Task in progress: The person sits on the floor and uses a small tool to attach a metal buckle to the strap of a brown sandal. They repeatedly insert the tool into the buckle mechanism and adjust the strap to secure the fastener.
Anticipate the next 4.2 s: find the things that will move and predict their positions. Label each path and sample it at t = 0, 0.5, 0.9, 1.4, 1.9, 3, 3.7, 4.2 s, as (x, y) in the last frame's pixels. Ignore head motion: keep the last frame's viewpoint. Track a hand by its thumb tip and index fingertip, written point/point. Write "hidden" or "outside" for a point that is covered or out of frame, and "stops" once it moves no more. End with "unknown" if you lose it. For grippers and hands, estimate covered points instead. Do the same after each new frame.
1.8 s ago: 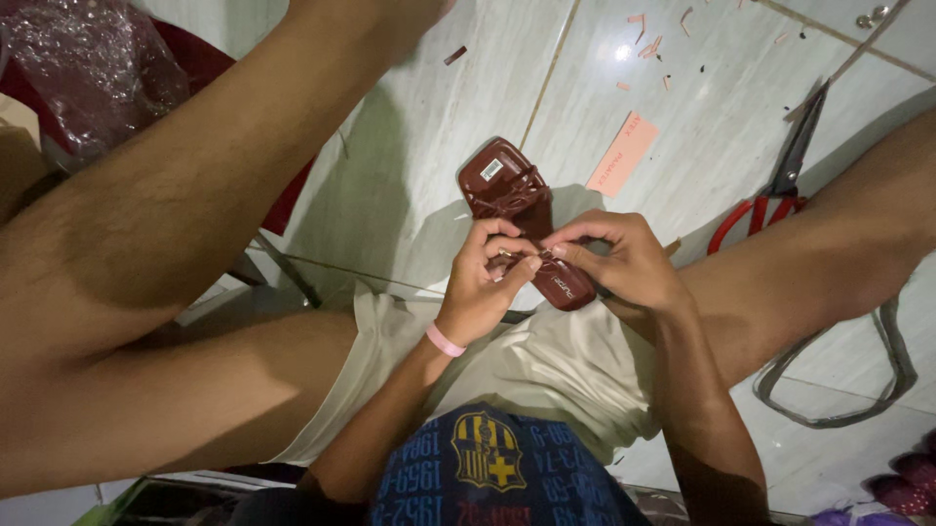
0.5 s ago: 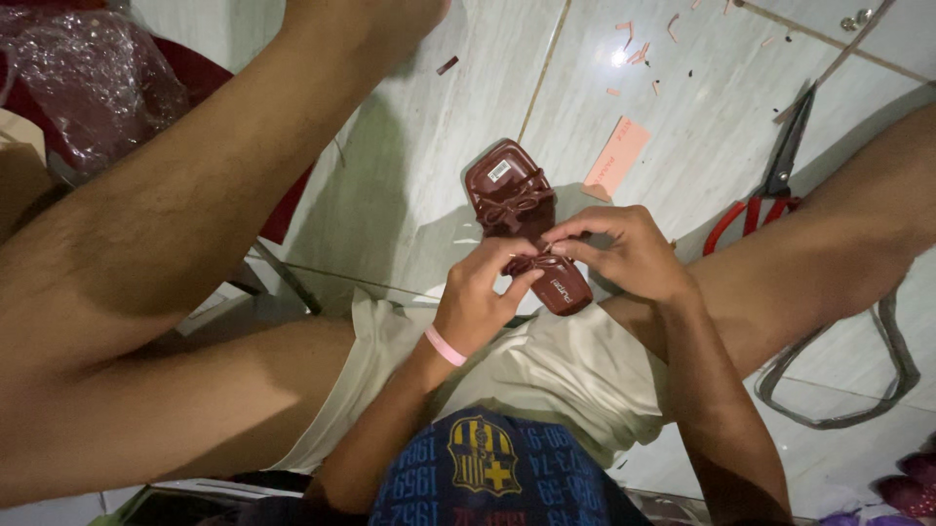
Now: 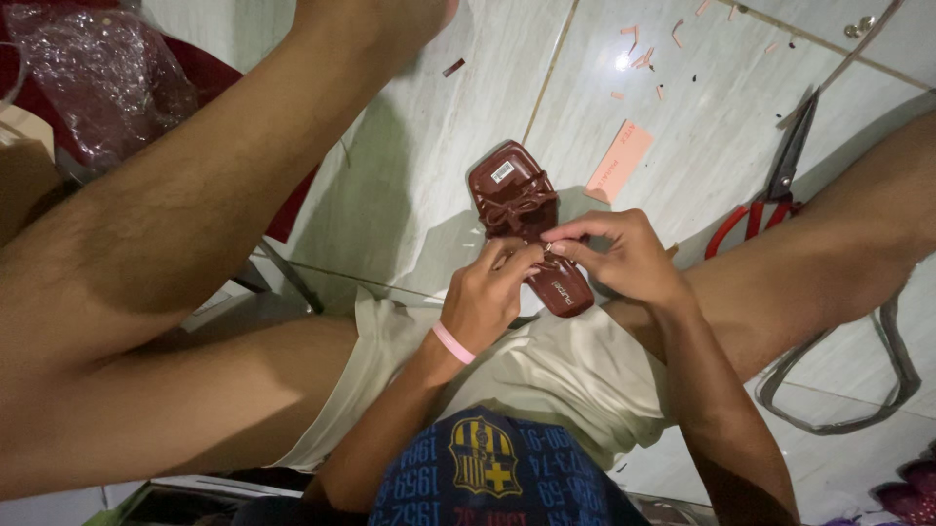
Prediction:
brown strappy sandal with metal buckle: (528, 228) (527, 231) (528, 230) (524, 235) (547, 237) (532, 240) stops
left hand: (520, 269)/(539, 251) (526, 266)/(534, 248) (540, 266)/(532, 254) (534, 271)/(544, 254) (540, 274)/(545, 256) (528, 273)/(543, 262) (533, 274)/(536, 265) (535, 272)/(536, 273)
right hand: (557, 248)/(548, 234) (558, 252)/(551, 237) (556, 259)/(546, 245) (554, 290)/(562, 254) (556, 287)/(566, 275) (537, 282)/(553, 272) (545, 286)/(556, 277) (549, 291)/(556, 277)

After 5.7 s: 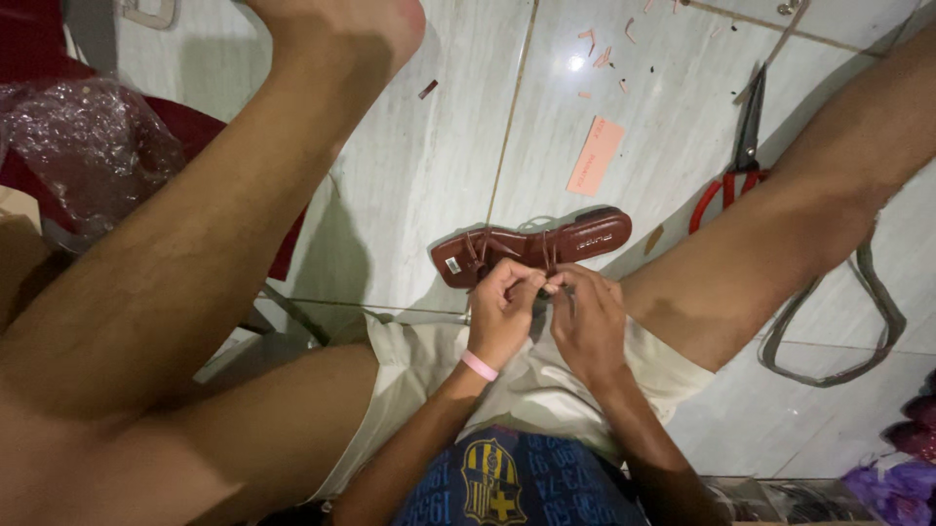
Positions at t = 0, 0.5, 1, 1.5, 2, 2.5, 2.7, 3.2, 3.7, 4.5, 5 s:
brown strappy sandal with metal buckle: (529, 248) (536, 250) (539, 252) (542, 254) (545, 256) (519, 272) (507, 243) (521, 224) (533, 230) stops
left hand: (539, 276)/(540, 280) (541, 278)/(539, 275) (540, 277)/(540, 277) (543, 280)/(542, 277) (551, 283)/(548, 270) (552, 307)/(546, 285) (523, 279)/(520, 243) (520, 246)/(501, 198) (528, 247)/(527, 225) (525, 245)/(531, 238) (538, 253)/(531, 220)
right hand: (557, 286)/(559, 275) (547, 296)/(564, 281) (549, 296)/(559, 286) (551, 296)/(559, 286) (560, 299)/(567, 281) (579, 262)/(547, 236) (567, 245)/(563, 227) (551, 267)/(551, 250) (559, 239)/(550, 225) (556, 238)/(548, 228) (558, 239)/(549, 209)

